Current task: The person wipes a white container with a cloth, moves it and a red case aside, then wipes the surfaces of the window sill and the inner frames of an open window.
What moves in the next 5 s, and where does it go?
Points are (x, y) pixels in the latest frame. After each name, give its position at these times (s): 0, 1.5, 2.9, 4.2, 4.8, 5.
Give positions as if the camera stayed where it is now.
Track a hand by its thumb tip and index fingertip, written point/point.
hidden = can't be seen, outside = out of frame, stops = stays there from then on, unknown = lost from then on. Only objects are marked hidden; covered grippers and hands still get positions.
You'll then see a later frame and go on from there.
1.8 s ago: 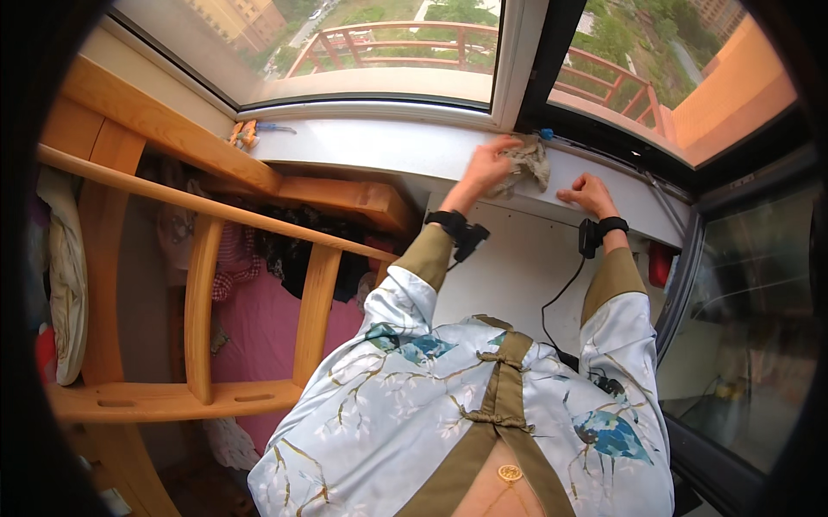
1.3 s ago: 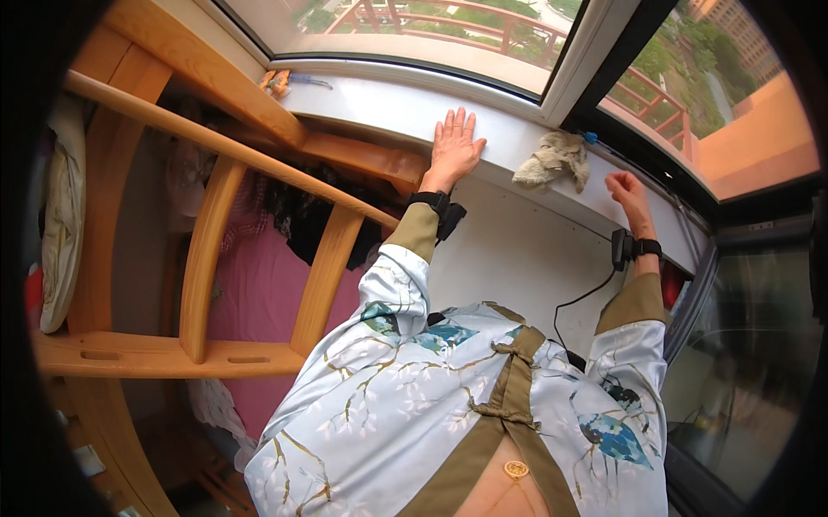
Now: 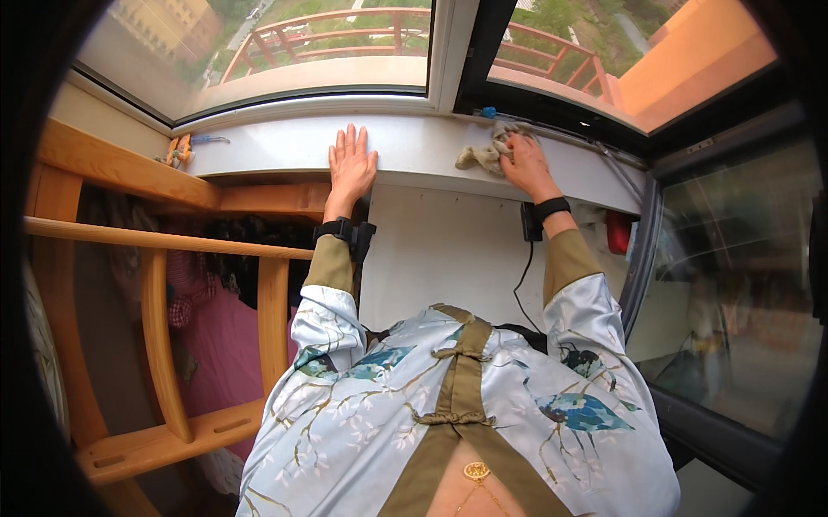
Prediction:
beige cleaning cloth: (493, 149) (434, 105) (445, 144) (572, 168) (538, 166) (505, 183)
right hand: (501, 156)/(508, 145) (454, 92)/(467, 91) (460, 170)/(451, 150) (574, 171)/(583, 162) (536, 184)/(537, 173) (528, 183)/(525, 172)

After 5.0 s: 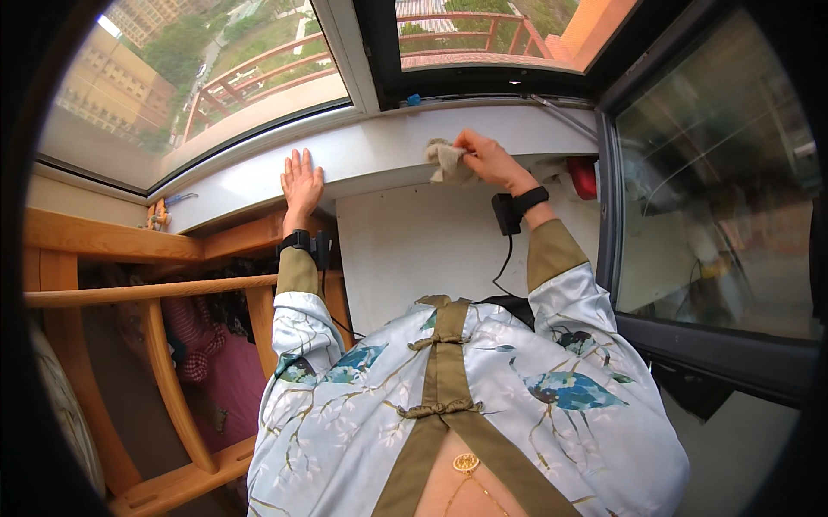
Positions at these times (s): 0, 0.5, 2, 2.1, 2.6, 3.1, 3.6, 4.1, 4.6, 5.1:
beige cleaning cloth: (446, 160) (456, 126) (551, 117) (545, 115) (575, 125) (573, 107) (547, 103) (567, 90) (522, 76) (576, 80)
right hand: (467, 153)/(460, 144) (448, 159)/(446, 135) (555, 128)/(548, 115) (543, 125)/(537, 113) (574, 139)/(578, 122) (578, 121)/(581, 108) (555, 107)/(558, 93) (577, 82)/(582, 80) (520, 86)/(517, 72) (571, 85)/(572, 73)

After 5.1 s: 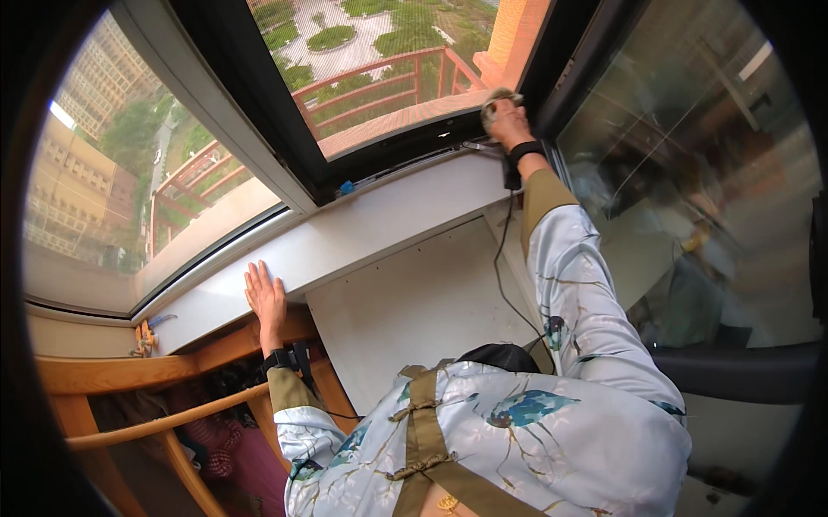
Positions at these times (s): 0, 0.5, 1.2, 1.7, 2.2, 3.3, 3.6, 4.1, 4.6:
beige cleaning cloth: (499, 109) (503, 108) (504, 106) (400, 139) (331, 169) (459, 123) (464, 125) (391, 182) (408, 191)
right hand: (495, 116)/(494, 103) (504, 110)/(505, 97) (502, 109)/(502, 98) (404, 140)/(395, 130) (336, 165)/(329, 149) (468, 112)/(466, 100) (465, 123)/(460, 105) (408, 170)/(391, 155) (428, 204)/(416, 185)

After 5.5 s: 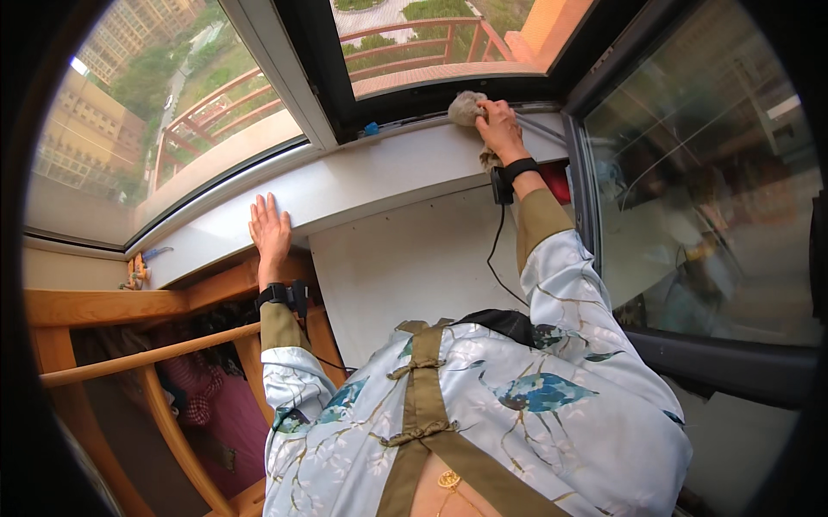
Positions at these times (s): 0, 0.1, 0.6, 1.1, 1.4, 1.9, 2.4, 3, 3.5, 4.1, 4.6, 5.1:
beige cleaning cloth: (470, 112) (462, 115) (504, 114) (538, 129) (525, 135) (540, 124) (532, 129) (481, 138) (496, 144) (568, 167) (578, 279) (581, 213)
right hand: (476, 125)/(472, 113) (476, 126)/(474, 109) (508, 125)/(505, 113) (541, 142)/(544, 136) (537, 145)/(540, 136) (550, 124)/(560, 116) (539, 128)/(545, 126) (501, 142)/(502, 146) (543, 180)/(535, 168) (577, 305)/(573, 293) (601, 357)/(595, 351) (664, 380)/(660, 378)

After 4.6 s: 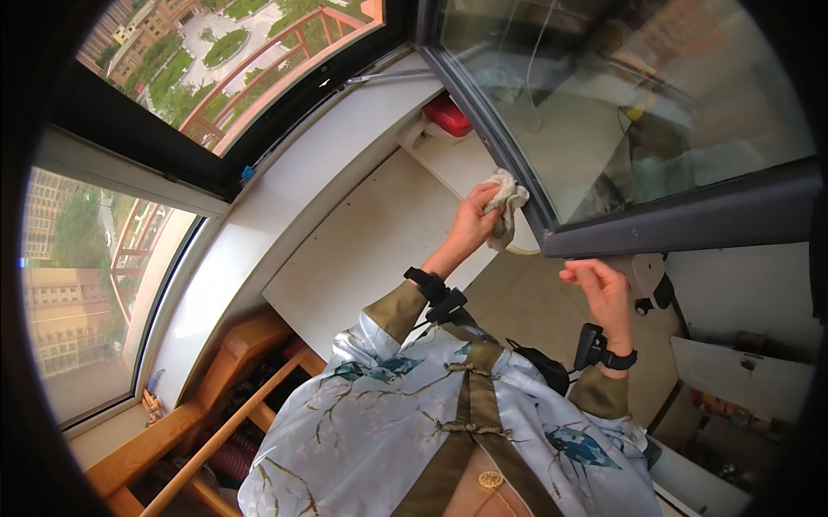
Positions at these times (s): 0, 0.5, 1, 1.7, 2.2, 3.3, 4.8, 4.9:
beige cleaning cloth: (505, 202) (470, 134) (423, 57) (440, 82) (305, 174) (263, 215) (242, 229) (228, 245)
left hand: (502, 209)/(507, 189) (467, 130)/(469, 119) (429, 62)/(433, 51) (438, 90)/(449, 77) (295, 160)/(309, 151) (240, 257)/(212, 250) (278, 225)/(269, 207) (261, 238)/(251, 223)
right hand: (572, 270)/(564, 266) (658, 262)/(653, 261) (645, 277)/(652, 266) (647, 257)/(644, 254) (689, 287)/(674, 306) (280, 230)/(264, 213) (330, 181)/(314, 148) (331, 179)/(315, 146)

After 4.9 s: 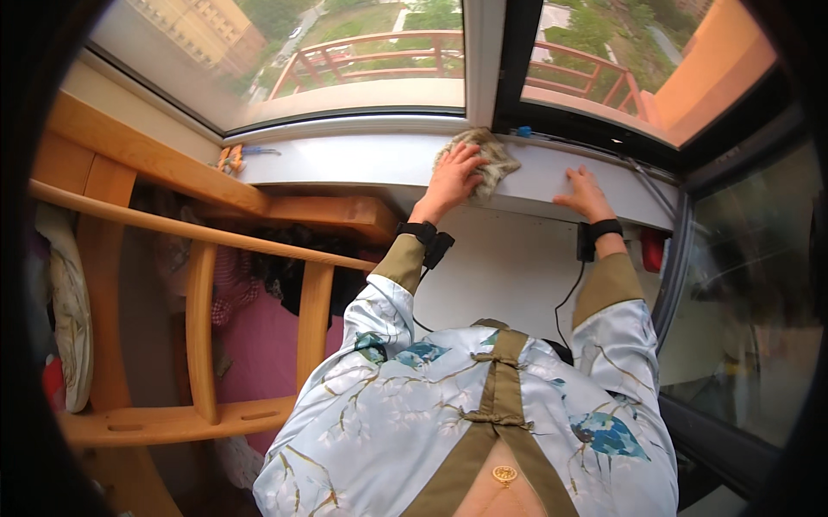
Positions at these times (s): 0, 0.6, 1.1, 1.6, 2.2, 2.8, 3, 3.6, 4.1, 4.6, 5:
beige cleaning cloth: (483, 160) (321, 153) (361, 152) (418, 78) (459, 66) (411, 147) (439, 157) (388, 154) (466, 167) (409, 158) (488, 177)
left hand: (480, 178)/(485, 161) (327, 152)/(304, 141) (374, 156)/(368, 143) (399, 62)/(392, 57) (434, 53)/(435, 41) (410, 161)/(398, 139) (433, 171)/(432, 149) (372, 166)/(378, 148) (447, 181)/(455, 161) (400, 170)/(398, 152) (479, 186)/(487, 168)

